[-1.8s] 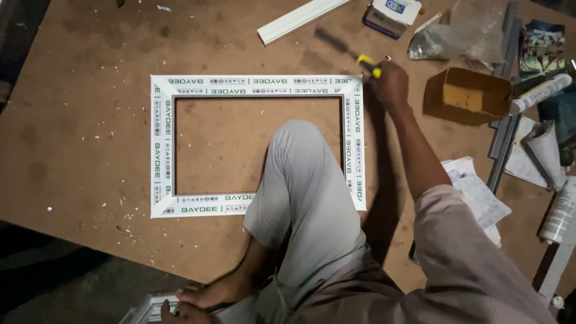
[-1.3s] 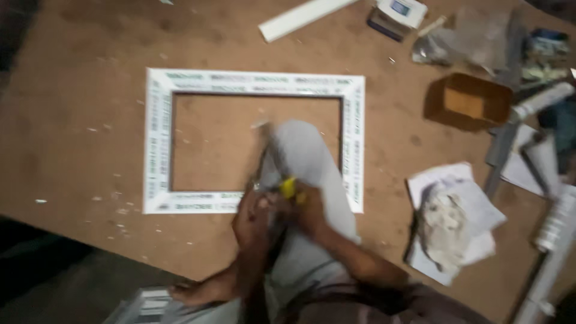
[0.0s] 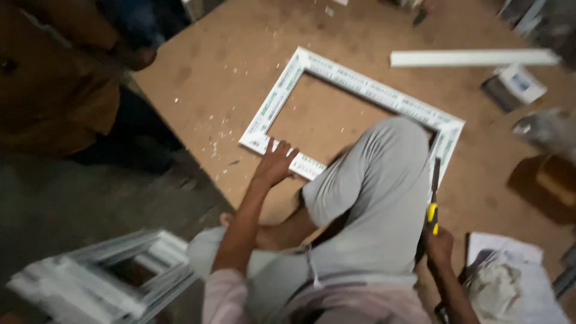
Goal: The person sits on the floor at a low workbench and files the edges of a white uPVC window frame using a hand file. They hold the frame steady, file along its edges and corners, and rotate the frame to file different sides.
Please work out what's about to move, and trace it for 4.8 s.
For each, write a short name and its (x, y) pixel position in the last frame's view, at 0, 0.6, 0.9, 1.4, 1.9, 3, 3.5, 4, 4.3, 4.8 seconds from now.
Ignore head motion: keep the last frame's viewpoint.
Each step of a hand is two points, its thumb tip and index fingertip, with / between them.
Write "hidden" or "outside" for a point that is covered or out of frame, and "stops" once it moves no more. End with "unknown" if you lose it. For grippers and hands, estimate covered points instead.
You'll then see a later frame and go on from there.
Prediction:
white uPVC window frame: (353, 131) (399, 132) (391, 136) (360, 144) (383, 146) (372, 138) (340, 146) stops
hand file with yellow and black handle: (433, 205) (453, 164) (463, 141) (483, 99) (442, 116) (348, 122) (308, 105) (304, 116) (300, 118) (299, 117)
left hand: (293, 178)/(296, 150) (359, 112)/(334, 104) (354, 87)/(325, 90) (329, 93)/(313, 71) (370, 85)/(358, 62) (292, 113)/(278, 97) (174, 175)/(102, 128) (205, 186)/(145, 143) (220, 139)/(161, 92) (285, 89)/(261, 90)
right hand: (424, 224)/(422, 234) outside outside (470, 119)/(474, 126) (437, 140)/(439, 142) (360, 144)/(355, 151) (318, 117)/(320, 126) (309, 128)/(312, 115) (308, 134)/(310, 122) (304, 129)/(305, 116)

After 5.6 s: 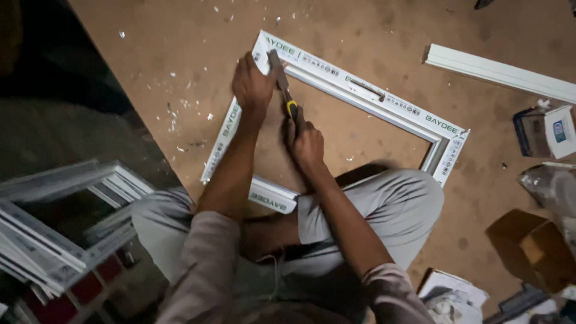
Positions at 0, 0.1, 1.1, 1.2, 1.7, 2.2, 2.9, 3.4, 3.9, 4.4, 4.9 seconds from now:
hand file with yellow and black handle: (290, 103) (290, 101) (286, 92) (285, 90) (284, 90) (283, 89) (279, 71) (297, 99) (293, 99) (287, 88) (281, 80)
left hand: (286, 53)/(251, 45) (286, 54)/(251, 46) (278, 35)/(252, 52) (280, 36)/(252, 53) (290, 72)/(251, 53) (289, 61)/(248, 48) (267, 46)/(253, 65) (259, 51)/(255, 62) (260, 53)/(255, 61) stops
right hand: (286, 115)/(298, 94) (287, 114)/(297, 94) (282, 103)/(295, 82) (282, 105)/(292, 83) (280, 101)/(293, 80) (277, 101)/(291, 80) (281, 89)/(293, 69) (303, 119)/(307, 100) (300, 118)/(304, 101) (291, 109)/(296, 91) (282, 91)/(285, 72)

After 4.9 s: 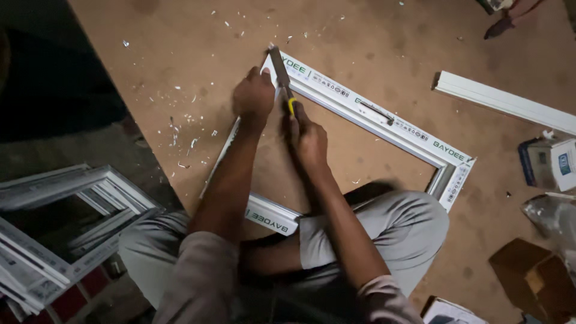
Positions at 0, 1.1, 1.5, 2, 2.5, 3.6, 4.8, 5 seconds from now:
white uPVC window frame: (333, 174) (344, 178) (339, 177) (332, 171) (332, 168) (347, 176) stops
hand file with yellow and black handle: (291, 100) (359, 122) (356, 118) (337, 20) (317, 17) (399, 119) (410, 118) (410, 117)
left hand: (266, 69)/(259, 74) (293, 81)/(293, 53) (303, 114)/(300, 112) (280, 77)/(274, 53) (281, 77)/(277, 55) (274, 66)/(274, 63) (272, 69)/(269, 64) (271, 47)/(268, 44)
right hand: (291, 111)/(295, 92) (374, 147)/(379, 135) (330, 128)/(334, 115) (295, 28)/(298, 35) (283, 30)/(290, 41) (357, 131)/(351, 132) (362, 126)/(355, 133) (362, 127)/(356, 132)

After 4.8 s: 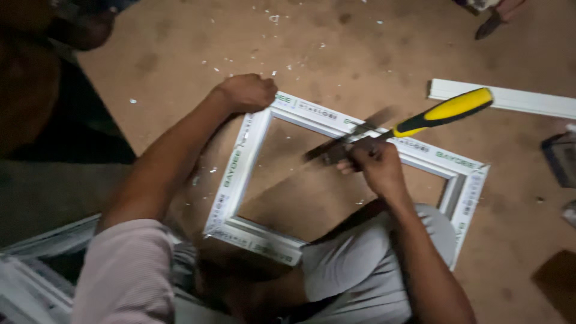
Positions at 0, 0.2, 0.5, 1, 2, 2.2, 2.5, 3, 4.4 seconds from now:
white uPVC window frame: (344, 198) (342, 197) (342, 197) (337, 194) (341, 154) (339, 152) (338, 150) (339, 151) (344, 155)
hand file with yellow and black handle: (400, 131) (400, 131) (402, 127) (396, 127) (248, 104) (239, 110) (229, 116) (234, 123) (241, 143)
left hand: (263, 103)/(260, 98) (259, 83)/(257, 80) (216, 66)/(216, 60) (215, 219)/(213, 218) (235, 162)/(222, 151) (234, 162)/(219, 150) (233, 162)/(218, 149) (235, 162)/(219, 149) (231, 159)/(231, 158)
right hand: (353, 146)/(348, 154) (353, 147)/(348, 152) (354, 142)/(349, 146) (347, 134)/(346, 136) (239, 138)/(242, 137) (231, 144)/(236, 139) (227, 147)/(228, 142) (236, 147)/(228, 142) (241, 160)/(240, 156)

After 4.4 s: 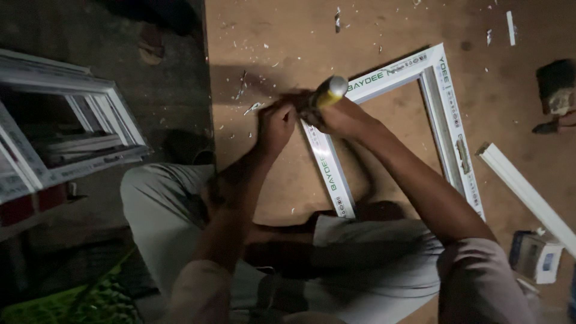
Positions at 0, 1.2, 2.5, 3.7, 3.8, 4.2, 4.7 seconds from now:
white uPVC window frame: (393, 167) (412, 176) (375, 164) (366, 166) stops
hand file with yellow and black handle: (320, 102) (405, 150) outside (338, 138) (339, 139) (342, 137) (343, 136)
left hand: (291, 108)/(292, 107) (303, 107)/(304, 100) (323, 162)/(323, 134) (326, 131)/(328, 117) (327, 130)/(328, 117) (329, 125)/(327, 119) (324, 137)/(330, 105)
right hand: (309, 118)/(309, 112) (368, 143)/(367, 138) (299, 314)/(305, 307) (348, 147)/(345, 145) (348, 156)/(343, 140) (354, 152)/(350, 136) (355, 150)/(349, 134)

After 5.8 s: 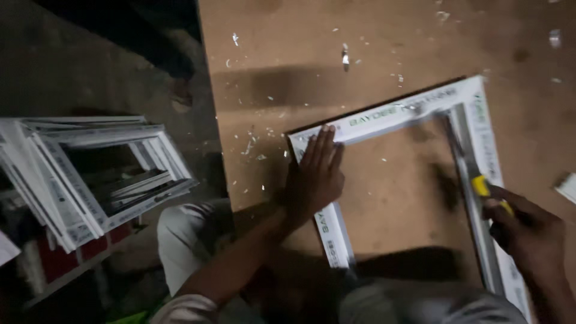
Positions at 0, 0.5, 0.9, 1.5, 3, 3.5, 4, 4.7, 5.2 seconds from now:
white uPVC window frame: (409, 221) (407, 217) (407, 212) (406, 209) hidden (407, 215) (409, 212) (403, 205) (406, 205)
hand file with yellow and black handle: (478, 183) (384, 181) (373, 176) (373, 178) hidden (343, 161) (353, 162) (354, 165) (365, 143)
left hand: (338, 171)/(338, 145) (353, 192)/(363, 169) (348, 186)/(355, 153) (347, 185)/(348, 151) unknown
right hand: (494, 208)/(493, 202) (404, 200)/(398, 179) (393, 194)/(385, 175) (392, 195)/(381, 174) (360, 180)/(356, 167) (360, 181)/(354, 166) (369, 177)/(360, 160) (371, 180)/(362, 162) (391, 163)/(389, 144)

